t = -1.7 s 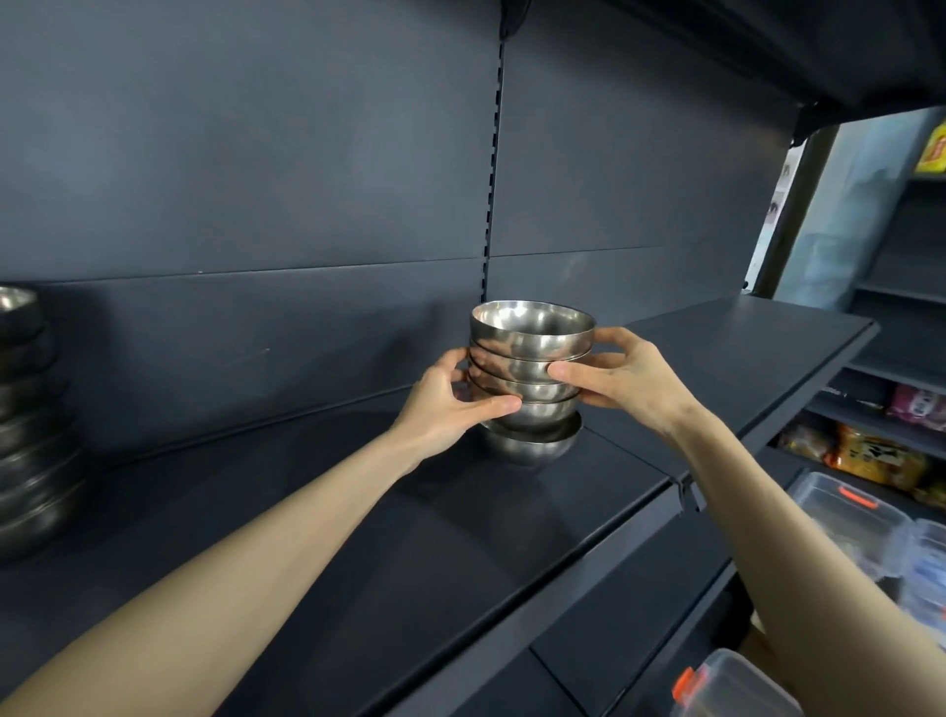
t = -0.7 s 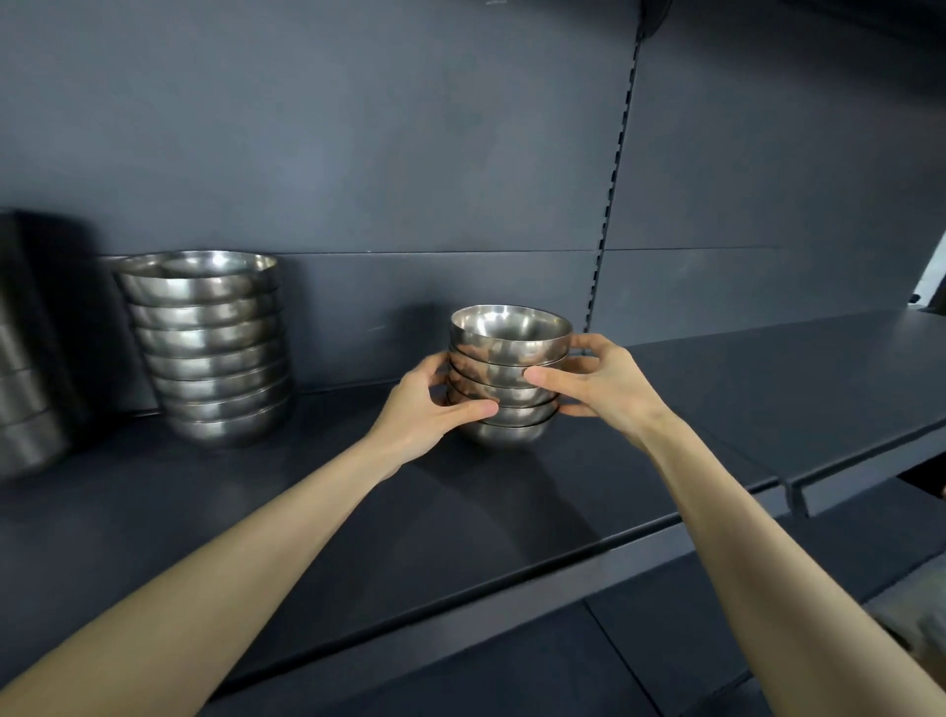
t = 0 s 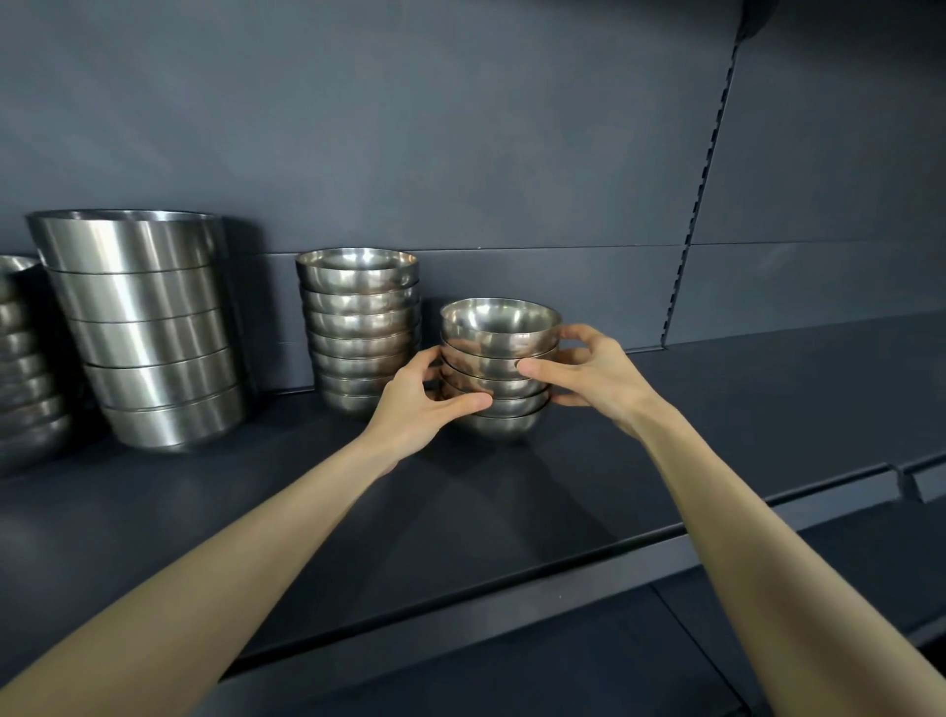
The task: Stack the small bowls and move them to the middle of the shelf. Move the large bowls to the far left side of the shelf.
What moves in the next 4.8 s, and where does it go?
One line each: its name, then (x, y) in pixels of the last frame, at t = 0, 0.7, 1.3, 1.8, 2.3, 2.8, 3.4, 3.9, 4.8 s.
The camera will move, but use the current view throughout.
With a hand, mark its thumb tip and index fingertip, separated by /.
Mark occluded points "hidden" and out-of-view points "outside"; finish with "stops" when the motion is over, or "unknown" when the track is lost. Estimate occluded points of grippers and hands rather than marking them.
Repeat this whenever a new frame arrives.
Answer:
left hand: (491, 399)/(471, 360) (485, 401)/(461, 356) (435, 366)/(405, 304) outside unknown
right hand: (518, 364)/(540, 332) (514, 364)/(540, 331) (536, 356)/(575, 284) (339, 529)/(379, 338) outside outside outside outside outside

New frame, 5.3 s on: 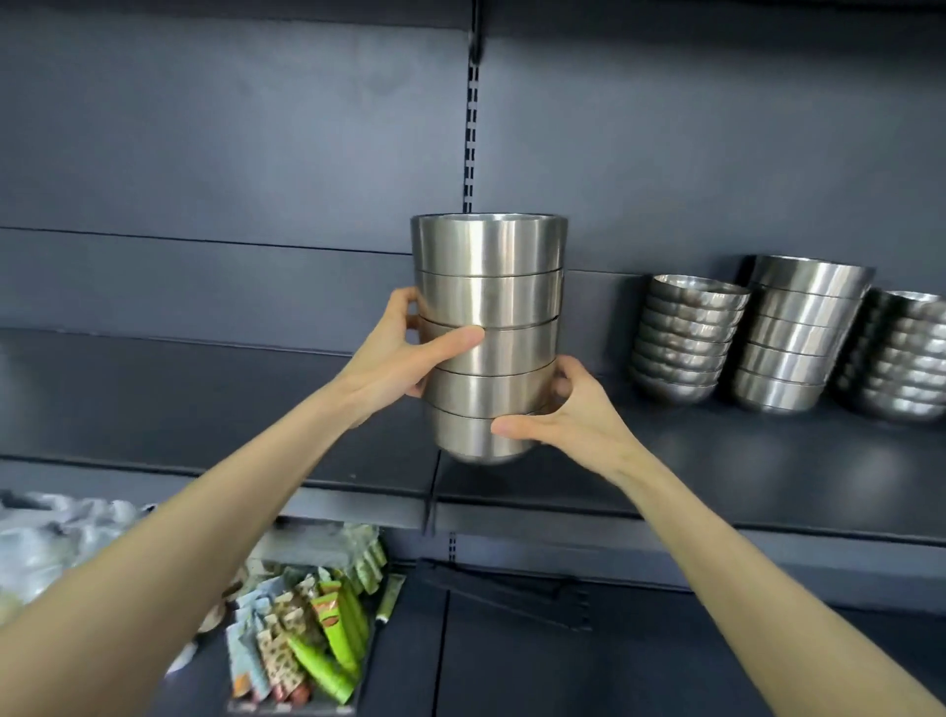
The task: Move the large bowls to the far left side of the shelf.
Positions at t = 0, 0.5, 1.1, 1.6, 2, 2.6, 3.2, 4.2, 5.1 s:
stack of large steel bowls: (488, 336) outside outside outside outside outside outside outside hidden
left hand: (479, 328)/(441, 299) outside outside outside outside outside outside outside (121, 282)/(156, 209)
right hand: (492, 429)/(523, 367) outside/(149, 410) outside outside outside outside/(10, 289) outside/(21, 294) outside (222, 311)/(278, 233)

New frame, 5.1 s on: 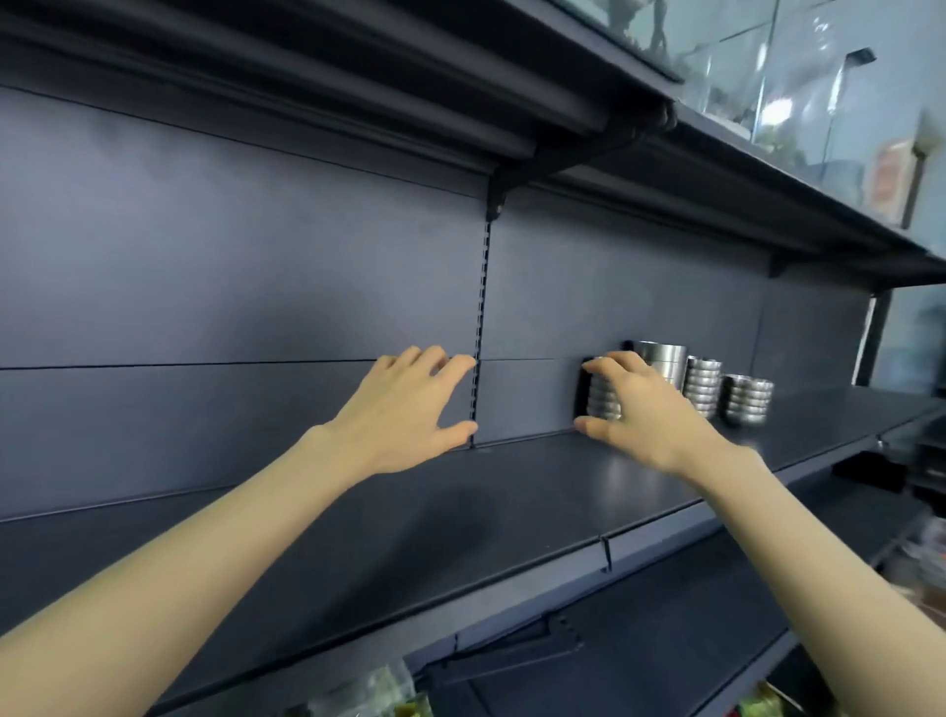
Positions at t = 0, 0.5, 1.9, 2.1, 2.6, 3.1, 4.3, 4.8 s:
stack of large steel bowls: (664, 373) (664, 373) (664, 373) (665, 380) (658, 380) (667, 382) (780, 382) (826, 415)
left hand: (481, 413)/(477, 349) (649, 389)/(643, 348) (686, 403)/(655, 376) (683, 404)/(645, 381) (677, 413)/(633, 395) (692, 411)/(639, 399) (810, 425)/(756, 401) (879, 479)/(792, 447)
right hand: (574, 419)/(583, 361) (696, 391)/(698, 355) (686, 382)/(676, 360) (679, 383)/(668, 361) (686, 384)/(656, 373) (693, 385)/(665, 375) (831, 389)/(767, 370) (906, 426)/(803, 394)

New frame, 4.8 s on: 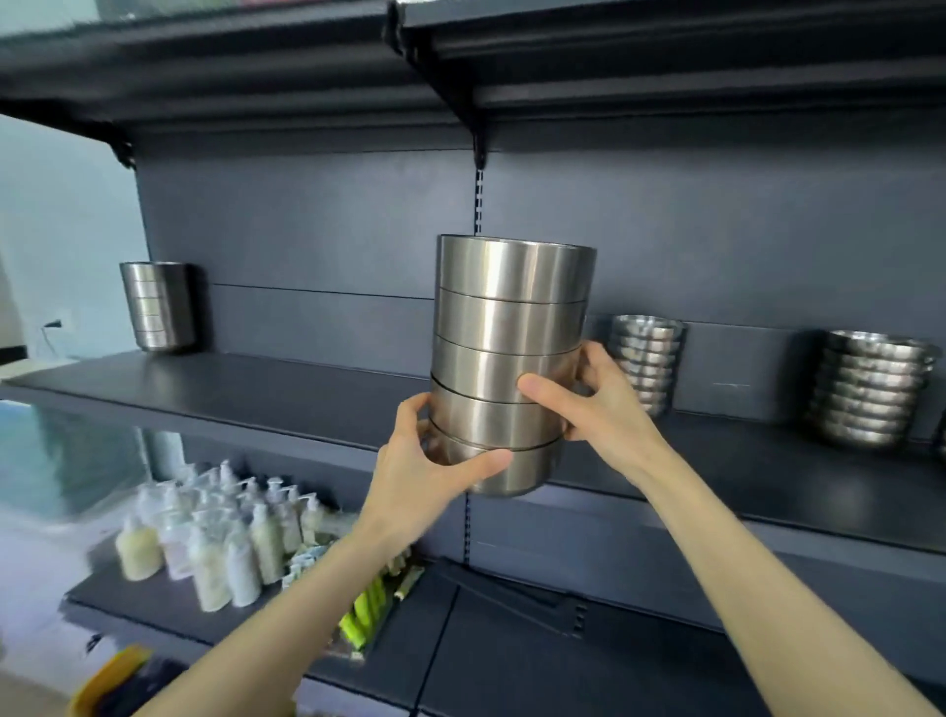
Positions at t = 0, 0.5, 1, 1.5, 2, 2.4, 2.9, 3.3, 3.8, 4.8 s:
stack of large steel bowls: (506, 364) (203, 320) (77, 301) (90, 309) (148, 310) (164, 310) (191, 308) stops
left hand: (513, 460)/(443, 390) (200, 399)/(169, 353) (69, 354)/(55, 326) (74, 348)/(84, 328) (138, 346)/(140, 329) (151, 344)/(167, 330) (176, 340)/(187, 328) (183, 335)/(186, 326) (185, 336)/(187, 325) (170, 331)/(173, 328)
right hand: (522, 384)/(540, 342) (179, 327)/(259, 298) (49, 302)/(133, 289) (60, 307)/(137, 304) (120, 308)/(184, 304) (139, 310)/(189, 305) (163, 308)/(218, 304) (172, 307)/(232, 303) (174, 307)/(234, 303) (187, 317)/(227, 306)

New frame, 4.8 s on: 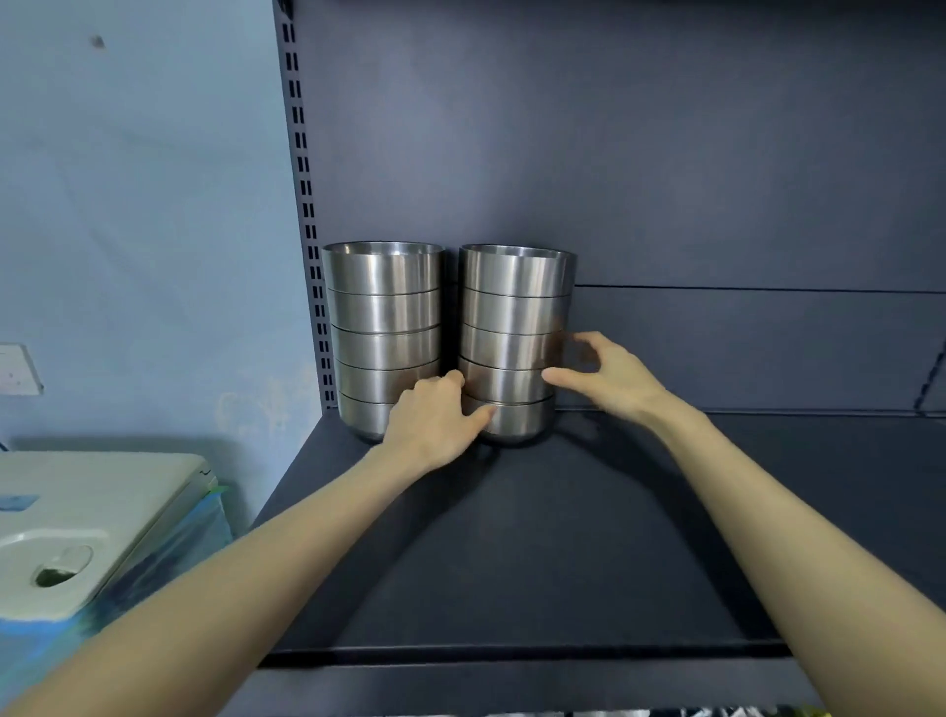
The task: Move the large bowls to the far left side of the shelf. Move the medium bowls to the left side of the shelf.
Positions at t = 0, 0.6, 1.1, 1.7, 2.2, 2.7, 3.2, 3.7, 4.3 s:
left hand: (491, 402)/(458, 389) (785, 347)/(758, 252) outside outside outside outside outside outside outside
right hand: (541, 369)/(569, 332) outside outside outside outside outside outside outside outside

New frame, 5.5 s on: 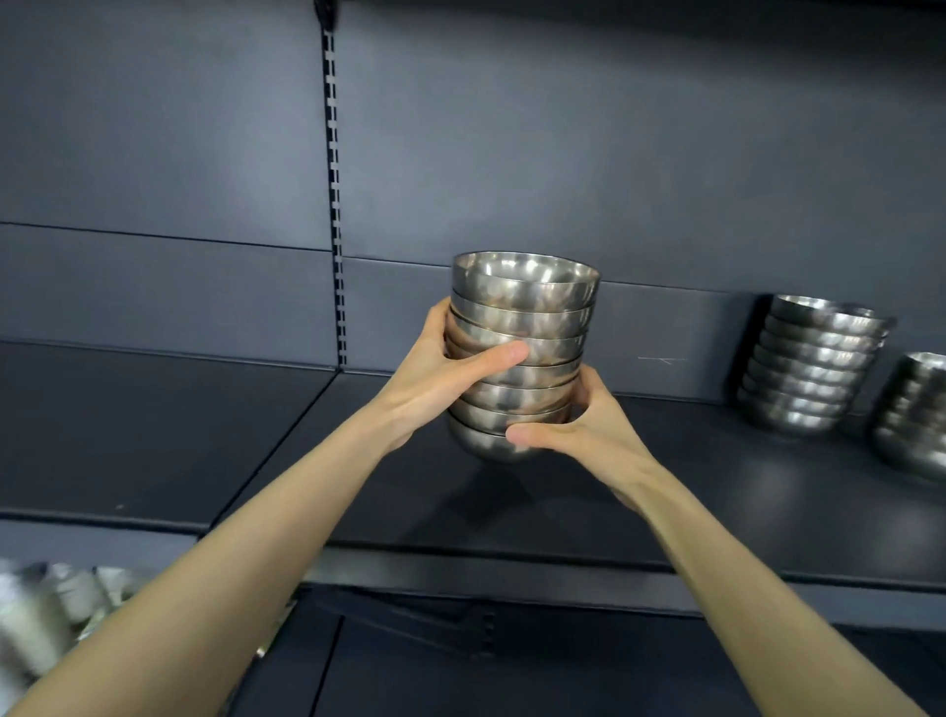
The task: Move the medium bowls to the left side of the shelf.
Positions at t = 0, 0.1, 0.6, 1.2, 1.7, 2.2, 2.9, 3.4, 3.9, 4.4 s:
stack of medium steel bowls: (517, 355) (477, 355) (32, 381) outside outside outside outside outside stops
left hand: (525, 354)/(484, 305) (477, 355)/(439, 301) outside outside outside outside outside outside outside outside
right hand: (510, 444)/(538, 367) (467, 452)/(502, 367) outside/(100, 393) outside outside outside outside outside outside outside

